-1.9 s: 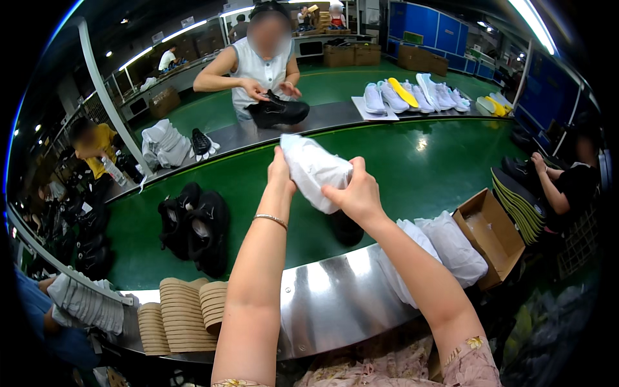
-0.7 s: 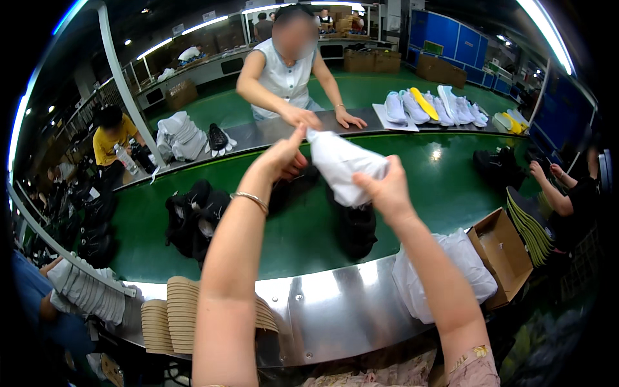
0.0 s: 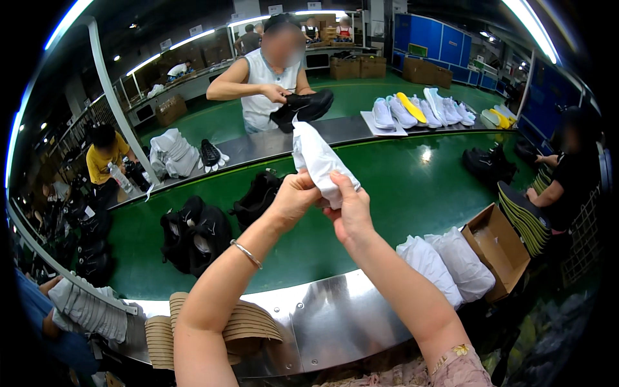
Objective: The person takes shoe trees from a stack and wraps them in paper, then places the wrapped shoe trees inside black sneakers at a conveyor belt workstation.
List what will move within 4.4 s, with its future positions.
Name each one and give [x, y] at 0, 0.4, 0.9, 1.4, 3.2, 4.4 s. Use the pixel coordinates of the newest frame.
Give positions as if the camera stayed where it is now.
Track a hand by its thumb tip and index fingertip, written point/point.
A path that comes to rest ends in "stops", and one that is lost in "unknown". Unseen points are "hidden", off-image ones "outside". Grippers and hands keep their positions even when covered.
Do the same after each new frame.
shoe tree wrapped in white paper: [321, 164] [362, 141] [404, 165] [443, 207] hidden [337, 187]
black sneaker: [257, 199] [275, 200] [289, 206] [384, 237] [369, 224] [337, 204]
left hand: [327, 188]/[334, 183] [274, 187]/[269, 180] [294, 211]/[289, 209] [378, 218]/[366, 188] [364, 190]/[360, 190] [376, 159]/[361, 132]
right hand: [335, 173]/[332, 175] [371, 152]/[384, 153] [416, 179]/[425, 174] [448, 231]/[464, 210] [364, 213]/[367, 199] [372, 350]/[368, 342]

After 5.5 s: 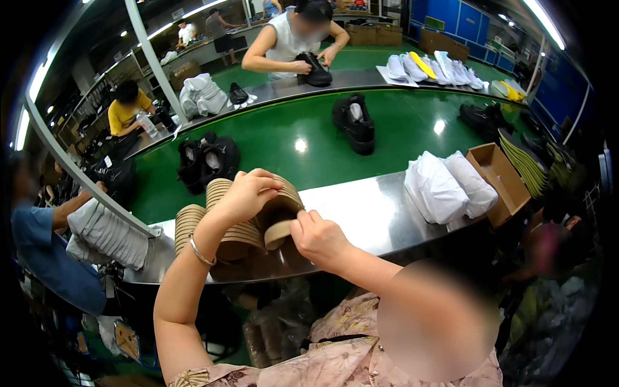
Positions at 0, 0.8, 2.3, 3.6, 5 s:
brown cardboard shoe tree: [280, 232] [447, 308] [468, 279] [455, 254] [462, 246]
white wrapping paper sheet: hidden [479, 368] [501, 323] [466, 285] [479, 256]
left hand: [275, 192]/[279, 187] [450, 284]/[445, 294] [460, 280]/[458, 281] [439, 282]/[445, 273] [446, 245]/[458, 258]
right hand: [306, 233]/[307, 230] [467, 293]/[474, 285] [463, 332]/[462, 325] [449, 262]/[470, 247] [482, 261]/[477, 253]

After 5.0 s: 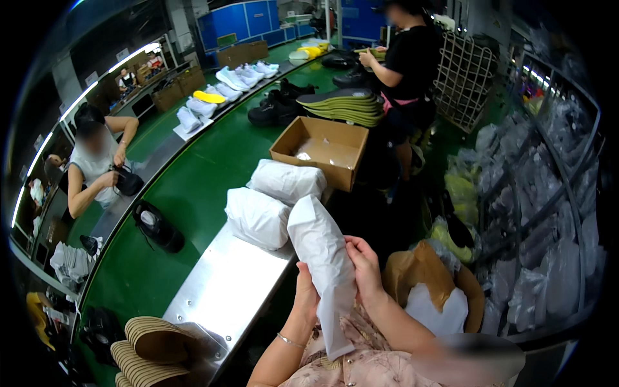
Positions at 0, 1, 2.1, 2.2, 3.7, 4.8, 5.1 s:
brown cardboard shoe tree: [320, 247] [262, 254] [243, 269] [239, 271] [235, 291] [221, 292] [221, 292]
white wrapping paper sheet: [324, 261] [264, 255] [245, 269] [241, 271] [235, 291] [221, 292] [221, 292]
left hand: [299, 264]/[330, 254] [247, 271]/[276, 246] [249, 292]/[251, 267] [247, 293]/[245, 269] [200, 282]/[201, 270] outside/[127, 380] outside/[130, 376]
right hand: [350, 243]/[341, 238] [300, 285]/[312, 258] [283, 260]/[263, 264] [280, 261]/[262, 265] [255, 306]/[259, 274] outside outside

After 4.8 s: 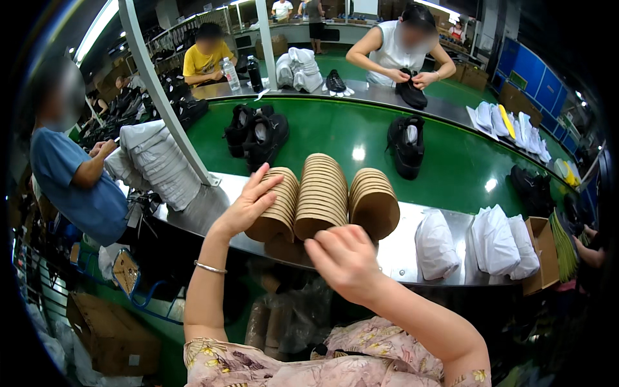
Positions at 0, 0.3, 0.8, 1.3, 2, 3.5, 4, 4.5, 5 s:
brown cardboard shoe tree: hidden hidden [272, 234] [261, 240] [447, 335] [469, 349] [503, 289] [486, 275] [466, 306]
white wrapping paper sheet: hidden hidden hidden hidden hidden outside [500, 329] [477, 332] [462, 332]
left hand: [272, 198]/[280, 180] [278, 199]/[288, 182] [277, 197]/[286, 180] [279, 203]/[284, 179] [453, 290]/[449, 306] [469, 345]/[469, 344] [483, 310]/[488, 306] [470, 301]/[475, 292] [456, 326]/[460, 320]
right hand: [327, 260]/[321, 242] [282, 226]/[284, 222] [283, 249]/[289, 250] [279, 255]/[285, 253] [481, 329]/[485, 323] outside [493, 339]/[498, 321] [485, 305]/[501, 281] [458, 321]/[459, 306]

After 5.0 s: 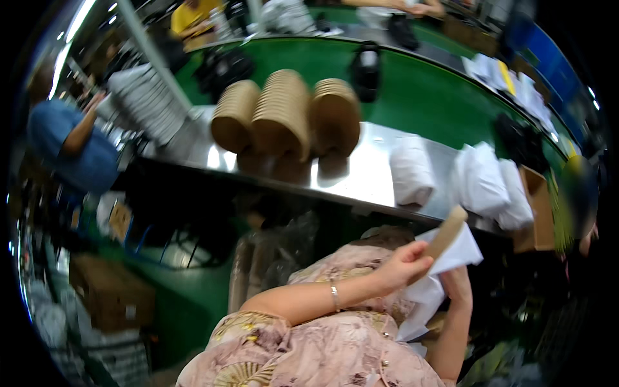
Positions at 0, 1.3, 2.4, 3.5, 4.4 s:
brown cardboard shoe tree: [443, 238] [385, 214] [378, 245] [450, 261] [446, 239]
white wrapping paper sheet: [440, 271] [390, 272] [387, 273] [434, 284] [440, 255]
left hand: [432, 261]/[437, 255] [390, 240]/[384, 209] [379, 212]/[380, 209] [418, 285]/[419, 271] [414, 268]/[411, 240]
right hand: [437, 258]/[438, 243] [386, 264]/[410, 211] [368, 273]/[410, 235] [433, 268]/[481, 265] [422, 247]/[481, 245]

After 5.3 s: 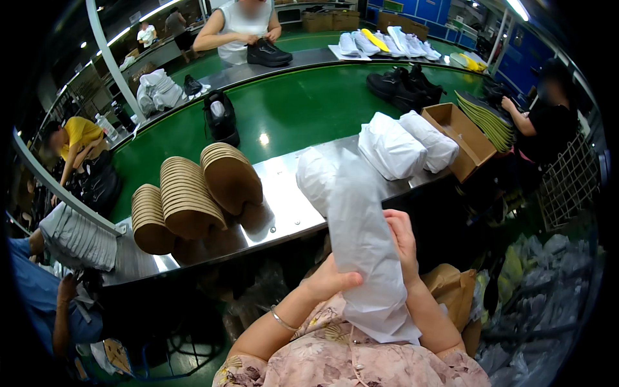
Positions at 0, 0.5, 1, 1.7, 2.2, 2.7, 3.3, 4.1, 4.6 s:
brown cardboard shoe tree: [362, 232] [332, 213] [354, 181] [409, 112] [410, 97] [408, 93] [446, 110] [430, 96] [481, 103]
white wrapping paper sheet: [366, 247] [334, 216] [356, 183] [409, 112] [410, 97] [408, 93] [446, 110] [430, 96] [481, 103]
left hand: [355, 274]/[372, 236] [335, 230]/[354, 213] [352, 193]/[372, 179] [426, 134]/[420, 119] [414, 96]/[421, 104] [418, 96]/[414, 99] [418, 101]/[395, 82] [404, 63]/[409, 74] [418, 92]/[404, 80]
right hand: [387, 224]/[378, 224] [363, 249]/[379, 227] [406, 220]/[384, 203] [445, 149]/[433, 131] [448, 136]/[444, 131] [434, 127]/[420, 123] [448, 133]/[470, 125] [438, 97]/[447, 94] [495, 114]/[496, 111]

